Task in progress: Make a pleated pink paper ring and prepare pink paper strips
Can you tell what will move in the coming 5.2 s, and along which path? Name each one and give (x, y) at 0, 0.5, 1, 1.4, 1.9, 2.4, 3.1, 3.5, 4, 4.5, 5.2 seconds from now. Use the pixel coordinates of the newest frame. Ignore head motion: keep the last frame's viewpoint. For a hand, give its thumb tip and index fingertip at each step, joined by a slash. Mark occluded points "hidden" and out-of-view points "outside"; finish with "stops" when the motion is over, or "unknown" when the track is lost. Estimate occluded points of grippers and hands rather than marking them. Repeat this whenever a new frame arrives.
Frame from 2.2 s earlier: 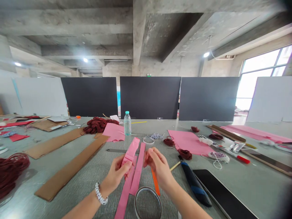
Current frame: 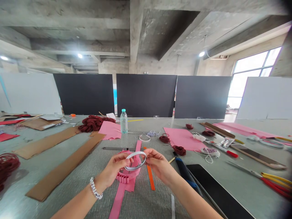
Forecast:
pleated pink paper ring: (128, 167) (128, 167) (128, 167) (128, 167) (128, 167) (128, 167) (128, 165) (132, 157) (134, 159) stops
roll of double-sided tape: (136, 161) (135, 160) (133, 160) (132, 154) (135, 156) (130, 148) (156, 200) stops
short strip of white tape: hidden hidden hidden (141, 156) (144, 163) (156, 142) (147, 149) (145, 159) (140, 162) stops
left hand: (130, 160)/(132, 163) (138, 169)/(136, 176) (138, 167)/(134, 173) (131, 160)/(134, 162) (132, 158)/(133, 166) (125, 156)/(128, 161) (127, 179)/(125, 177) (131, 169)/(132, 171) (133, 175)/(133, 175) stops
right hand: (148, 160)/(146, 154) (142, 163)/(137, 159) (143, 162)/(141, 164) (152, 154)/(148, 148) (154, 169)/(147, 169) (164, 159)/(166, 155) (154, 150)/(157, 148) (150, 156)/(154, 150) (146, 158)/(149, 148) stops

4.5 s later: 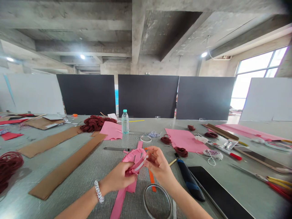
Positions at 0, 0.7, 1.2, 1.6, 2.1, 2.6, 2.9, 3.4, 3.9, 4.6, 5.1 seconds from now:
pleated pink paper ring: (135, 161) (135, 161) (135, 160) (135, 161) (136, 162) (138, 162) (136, 161) (143, 160) (141, 157) (141, 172) (143, 172)
short strip of white tape: (141, 164) (141, 164) (141, 164) (141, 163) (140, 163) (140, 163) (138, 165) (141, 166) (140, 163) (142, 182) (144, 186)
left hand: (135, 175)/(133, 176) (135, 176)/(134, 177) (137, 173)/(136, 177) (134, 170)/(133, 176) (134, 169)/(133, 177) (136, 166)/(132, 178) (137, 167)/(130, 180) (135, 167)/(137, 171) (138, 170)/(134, 179) (137, 171)/(134, 183) (138, 176)/(142, 169)
right hand: (146, 160)/(149, 151) (146, 160)/(150, 151) (145, 160)/(148, 152) (147, 158)/(149, 152) (147, 157)/(151, 151) (147, 158)/(150, 151) (146, 159)/(148, 149) (146, 155)/(143, 164) (142, 162)/(139, 167) (140, 169)/(138, 176) (140, 173)/(141, 178)

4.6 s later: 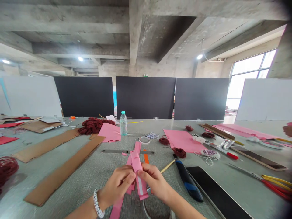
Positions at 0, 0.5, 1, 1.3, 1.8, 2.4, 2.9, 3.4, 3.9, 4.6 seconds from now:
pleated pink paper ring: (139, 174) (141, 174) (132, 170) (121, 172) (120, 167) (119, 172) (118, 167) stops
left hand: (136, 173)/(132, 185) (136, 178)/(140, 171) (135, 174)/(139, 166) (133, 169)/(135, 165) (135, 170)/(139, 167) (134, 174)/(137, 168) (133, 172)/(136, 167) (133, 171)/(136, 167) (135, 174)/(138, 170) (133, 171)/(135, 167)
right hand: (138, 171)/(136, 178) (138, 175)/(139, 180) (140, 172)/(139, 172) (142, 169)/(140, 169) (141, 170)/(137, 170) (143, 166)/(140, 166) (139, 173)/(135, 173) (140, 173)/(136, 173) (142, 174)/(139, 176) (140, 173)/(136, 173)

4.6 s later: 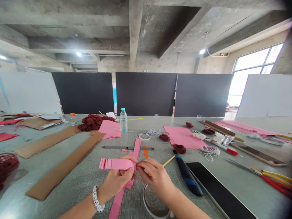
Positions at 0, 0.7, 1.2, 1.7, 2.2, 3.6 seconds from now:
pleated pink paper ring: (118, 164) (117, 168) (116, 168) (116, 168) (116, 169) (118, 170)
left hand: (133, 166)/(135, 163) (133, 172)/(138, 167) (132, 171)/(136, 165) (132, 174)/(136, 168) (131, 174)/(133, 169) (133, 178)/(136, 170)

